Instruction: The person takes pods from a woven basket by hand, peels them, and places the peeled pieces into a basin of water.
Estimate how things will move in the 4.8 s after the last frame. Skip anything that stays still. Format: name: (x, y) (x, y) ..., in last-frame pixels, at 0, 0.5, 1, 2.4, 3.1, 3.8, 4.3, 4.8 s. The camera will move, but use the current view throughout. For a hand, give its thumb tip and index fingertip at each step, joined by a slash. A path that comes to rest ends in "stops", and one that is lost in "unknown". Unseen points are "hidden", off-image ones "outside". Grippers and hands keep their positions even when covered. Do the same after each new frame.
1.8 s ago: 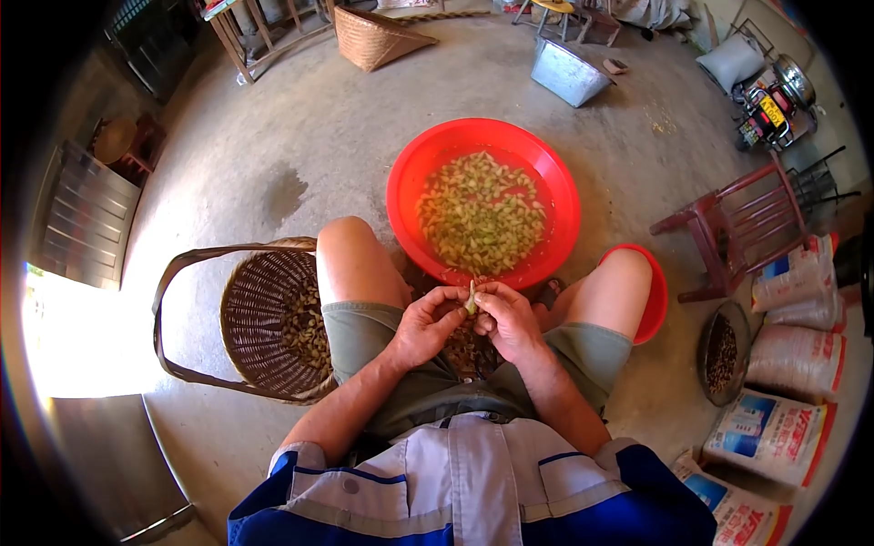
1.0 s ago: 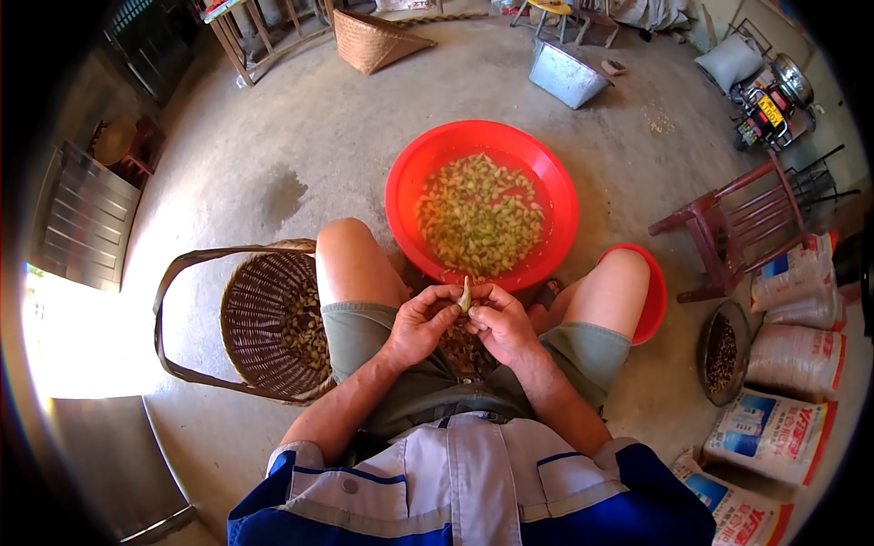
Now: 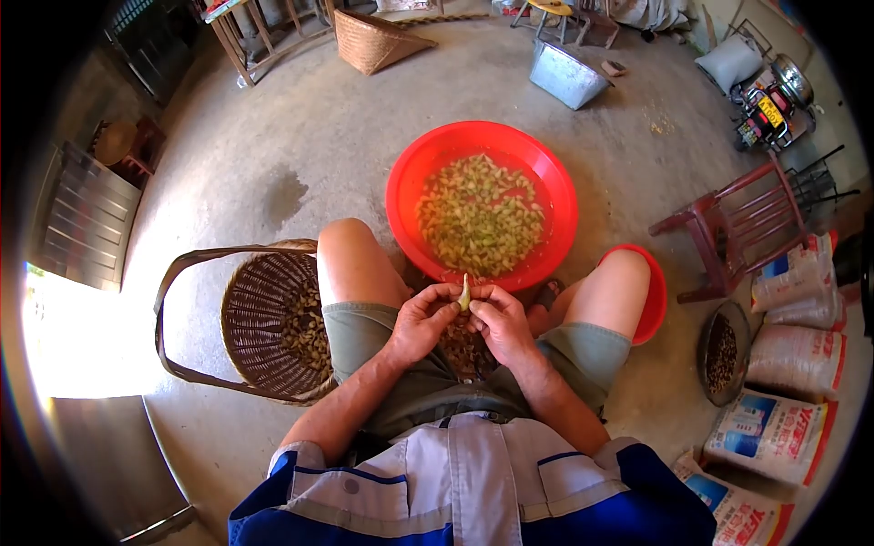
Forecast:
small pale pointed bulb: (464, 298) (459, 293) (458, 292) (449, 284) (464, 287) (467, 295) (469, 288) (460, 290)
left hand: (454, 307)/(459, 292) (452, 301)/(457, 286) (455, 305)/(460, 290) (436, 282)/(448, 278) (458, 290)/(463, 286) (463, 300)/(466, 295) (465, 294)/(468, 289) (462, 296)/(463, 288)
right hand: (473, 303)/(470, 297) (471, 301)/(473, 298) (473, 301)/(477, 303) (486, 343)/(488, 342) (482, 359)/(497, 341) (482, 356)/(493, 355) (483, 354)/(494, 354) (486, 348)/(496, 335)

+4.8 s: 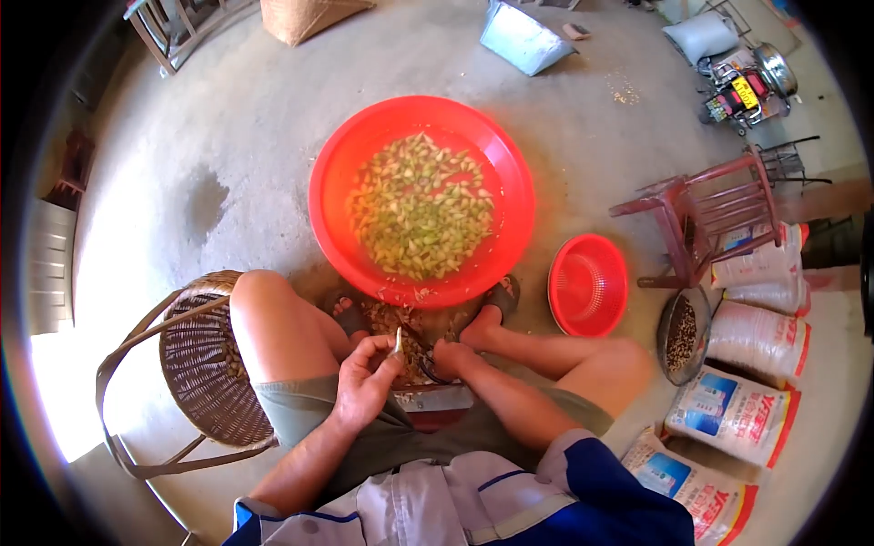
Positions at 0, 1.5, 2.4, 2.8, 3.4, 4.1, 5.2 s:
small pale pointed bulb: (397, 349) (401, 370) (404, 362) (410, 364) (410, 358) (405, 356) (403, 354)
dark-handled scissors: (426, 359) (458, 399) (433, 398) (446, 437) stops
left hand: (401, 357)/(400, 345) (404, 375)/(408, 367) (398, 365)/(401, 350) (407, 372)/(407, 358) (406, 369)/(405, 356) (403, 367)/(398, 354) (400, 366)/(395, 347)
right hand: (436, 366)/(445, 349) (468, 421)/(460, 389) (413, 376)/(412, 366) (420, 361)/(419, 356) (420, 362)/(421, 355) (415, 361)/(417, 354) (415, 357)/(421, 357)

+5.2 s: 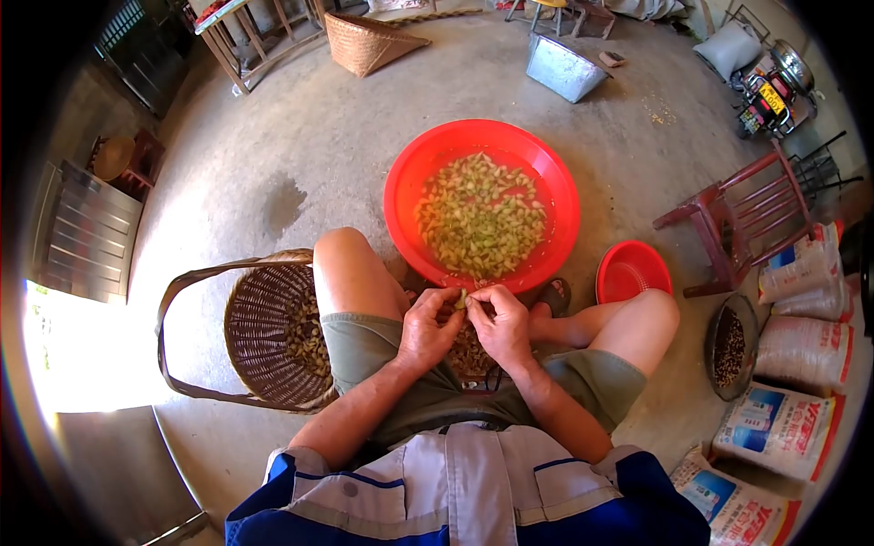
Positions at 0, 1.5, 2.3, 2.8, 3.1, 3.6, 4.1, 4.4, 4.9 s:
right hand: (471, 300)/(477, 299) (483, 300)/(489, 300) (475, 305)/(479, 303) (495, 291)/(496, 288) (479, 303)/(478, 298) (483, 299)/(485, 299) (478, 304)/(478, 301) stops

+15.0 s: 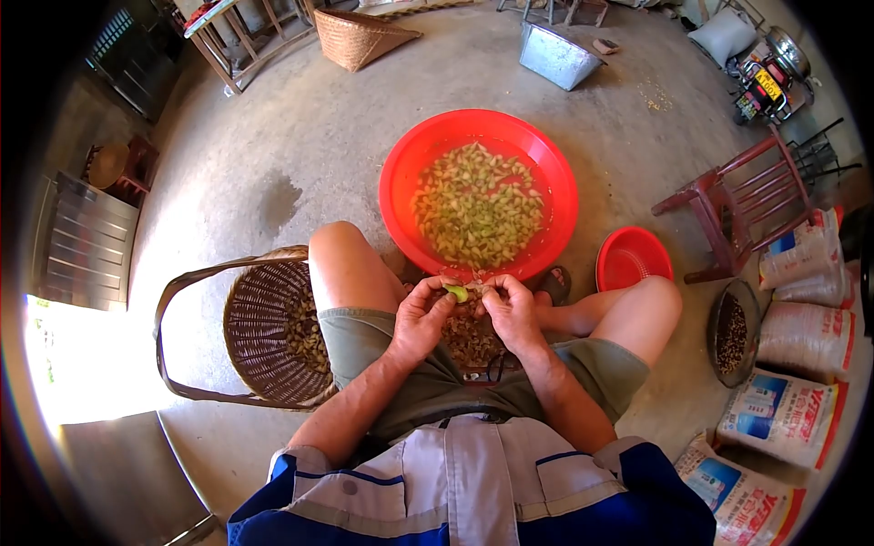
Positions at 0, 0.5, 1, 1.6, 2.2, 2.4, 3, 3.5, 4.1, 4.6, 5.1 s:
left hand: (451, 297)/(455, 284) (449, 297)/(453, 282) (457, 307)/(460, 292) (447, 294)/(450, 283) (456, 303)/(455, 292) (455, 302)/(455, 292) (455, 301)/(457, 294) (452, 293)/(455, 292) (454, 293)/(462, 297) (440, 283)/(452, 294) (446, 287)/(455, 298)
right hand: (485, 290)/(483, 290) (477, 304)/(470, 300) (475, 303)/(473, 298) (482, 295)/(475, 291) (475, 302)/(473, 293) (479, 298)/(473, 289) (480, 303)/(472, 295) (472, 303)/(472, 290) (480, 302)/(477, 295) (468, 298)/(471, 284) (469, 303)/(471, 292)

